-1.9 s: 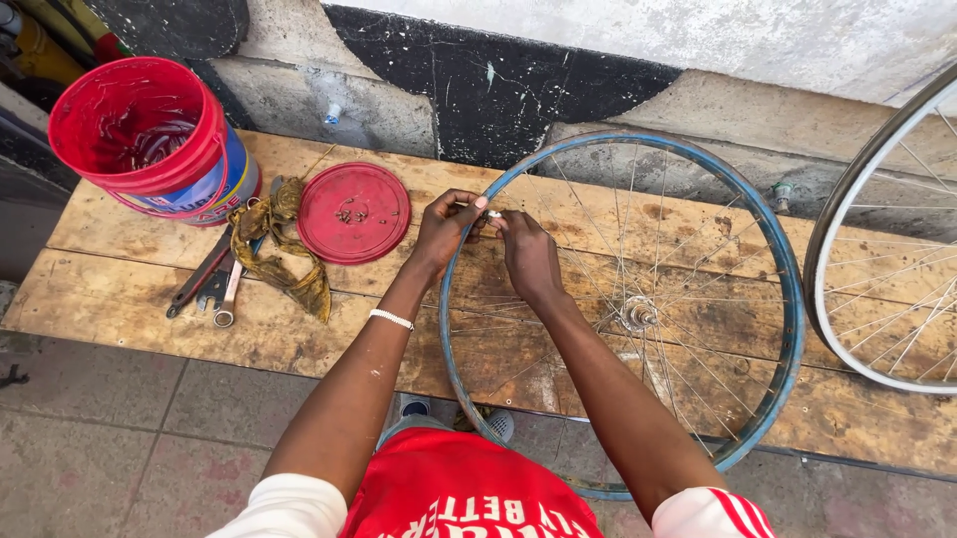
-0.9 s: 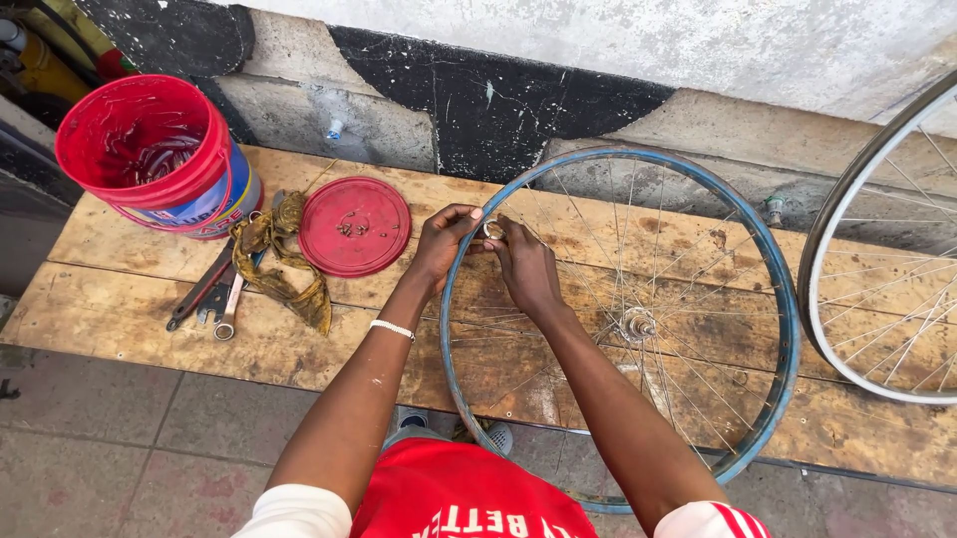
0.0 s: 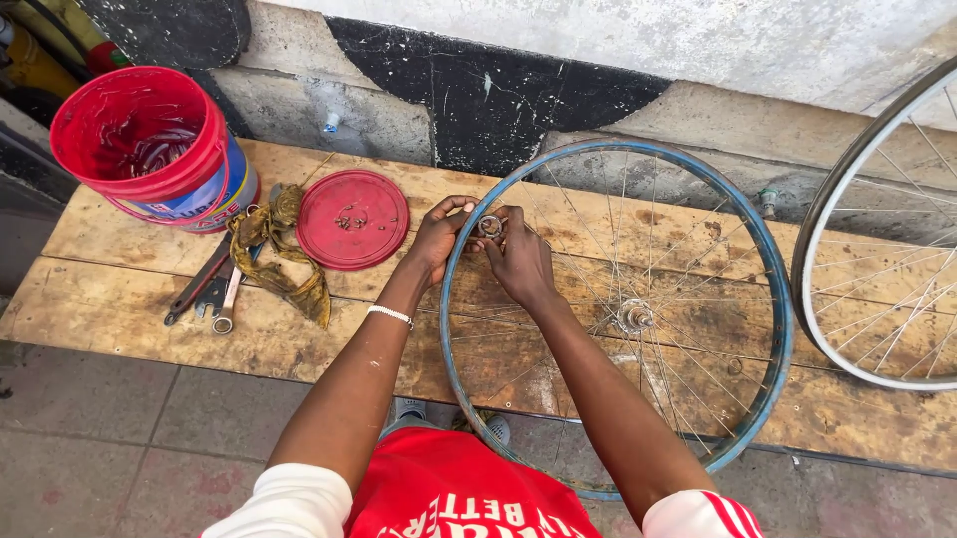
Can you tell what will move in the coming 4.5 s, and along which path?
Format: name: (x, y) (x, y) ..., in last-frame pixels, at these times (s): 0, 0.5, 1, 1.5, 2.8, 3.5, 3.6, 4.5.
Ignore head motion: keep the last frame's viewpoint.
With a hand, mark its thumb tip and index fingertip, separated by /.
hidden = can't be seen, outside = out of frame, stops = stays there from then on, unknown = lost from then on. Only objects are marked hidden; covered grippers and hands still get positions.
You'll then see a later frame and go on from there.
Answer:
right hand: (485, 245)/(498, 220) (490, 224)/(493, 217) (488, 225)/(493, 229) (495, 236)/(495, 227) (491, 240)/(490, 221) (494, 234)/(492, 221) (495, 232)/(494, 223) (487, 241)/(494, 219)

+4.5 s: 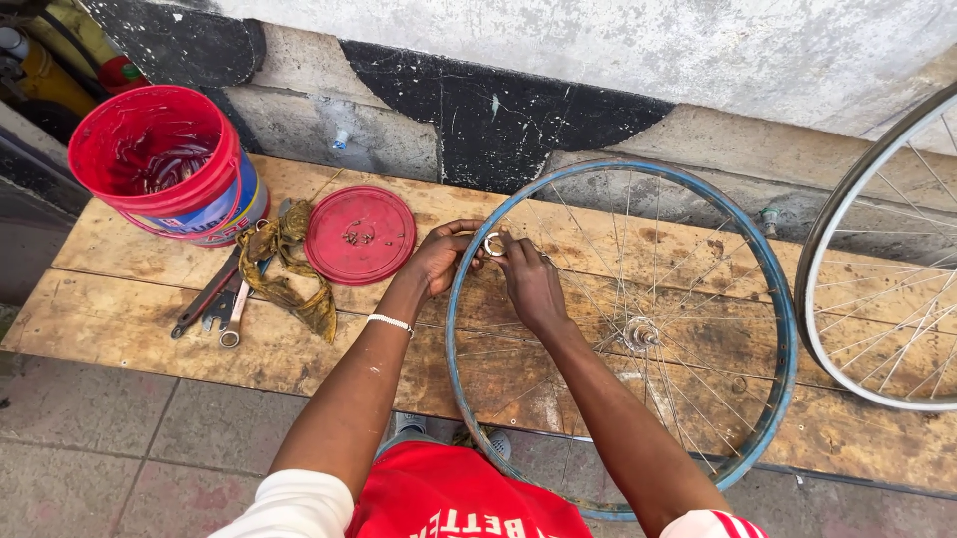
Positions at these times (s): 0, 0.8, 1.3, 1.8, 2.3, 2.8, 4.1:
round silver spoke wrench: (495, 244) (495, 247) (490, 248) (492, 252) (489, 253) (494, 251) (511, 275)
right hand: (494, 259)/(501, 238) (492, 264)/(505, 237) (500, 242)/(499, 247) (479, 271)/(504, 241) (494, 245)/(494, 249) (495, 252)/(497, 253) (520, 272)/(503, 256)

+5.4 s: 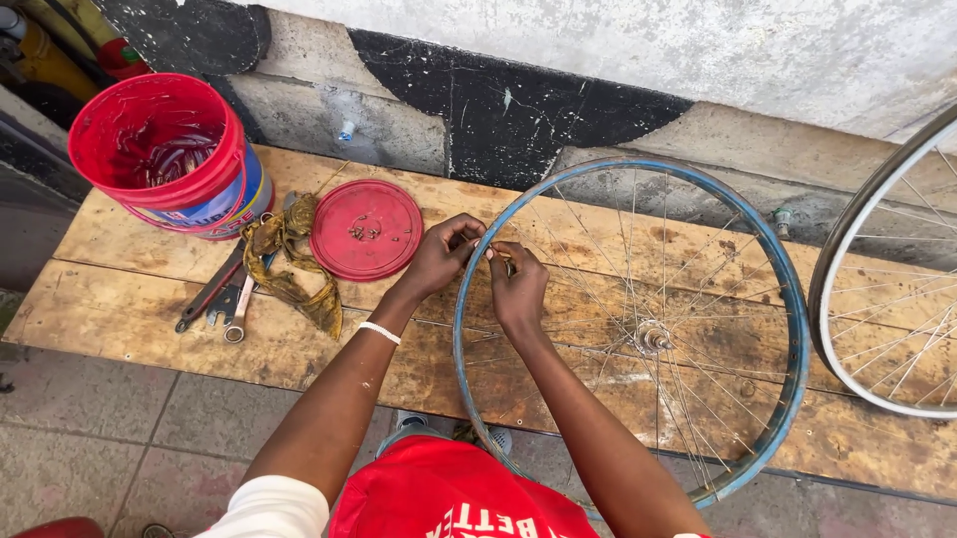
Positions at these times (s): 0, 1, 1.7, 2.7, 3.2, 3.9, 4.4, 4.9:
round silver spoke wrench: (508, 265) (531, 221) (522, 228) stops
left hand: (480, 242)/(487, 235) (416, 222)/(425, 214) (411, 199)/(415, 197) (502, 214)/(508, 206) (501, 213)/(504, 215) stops
right hand: (497, 253)/(491, 246) (537, 218)/(536, 204) (527, 225)/(528, 214) (522, 244)/(525, 235) (521, 239)/(526, 233) (506, 241)/(525, 222) (518, 246)/(525, 222) (524, 244)/(523, 218)

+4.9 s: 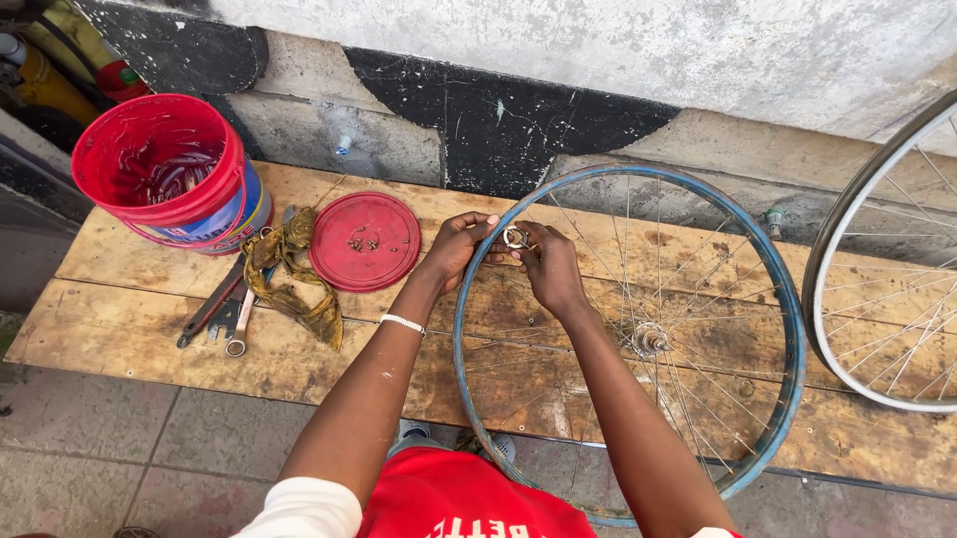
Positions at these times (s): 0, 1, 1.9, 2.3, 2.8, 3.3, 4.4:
right hand: (521, 251)/(519, 225) (523, 251)/(522, 223) (517, 230)/(514, 247) (505, 239)/(518, 229) (498, 241)/(521, 224) (522, 224)/(519, 250) (503, 247)/(526, 221)

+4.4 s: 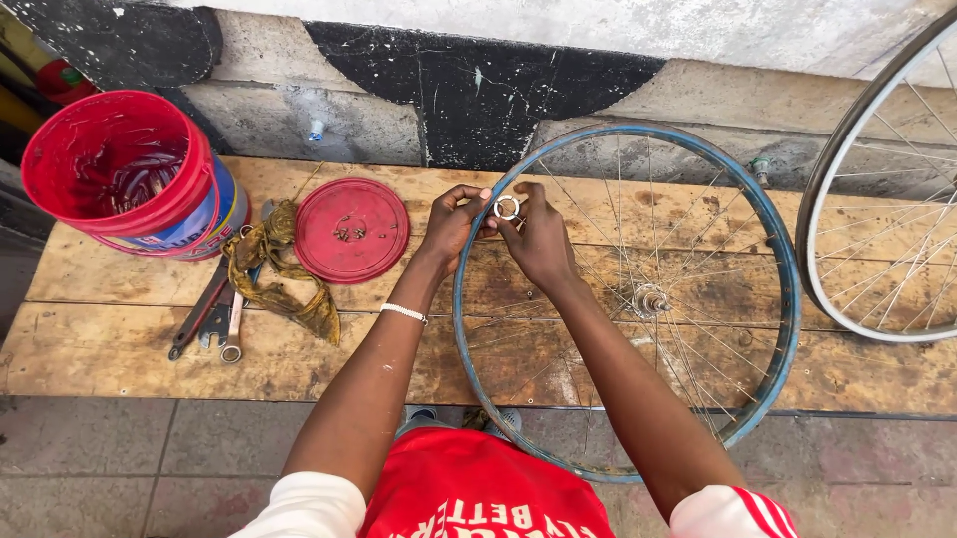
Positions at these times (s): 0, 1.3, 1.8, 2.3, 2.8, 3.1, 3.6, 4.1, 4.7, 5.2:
right hand: (499, 222)/(520, 193) (513, 193)/(515, 222) (510, 199)/(510, 229) (502, 202)/(512, 200) (511, 195)/(512, 204) (503, 222)/(516, 203) (510, 198)/(508, 223) (509, 195)/(509, 216) stops

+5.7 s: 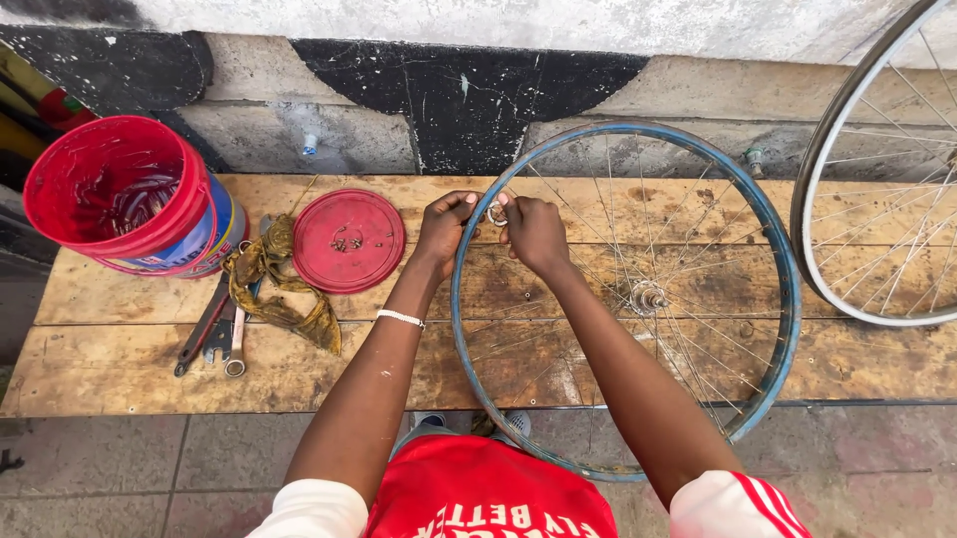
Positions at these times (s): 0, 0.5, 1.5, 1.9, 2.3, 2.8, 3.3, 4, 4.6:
right hand: (503, 201)/(500, 228) (496, 233)/(505, 206) (499, 203)/(505, 204) (498, 216)/(506, 212) (502, 201)/(507, 205) (507, 199)/(503, 215) (503, 202)/(504, 200) (494, 214)/(505, 195) (507, 198)/(501, 200)

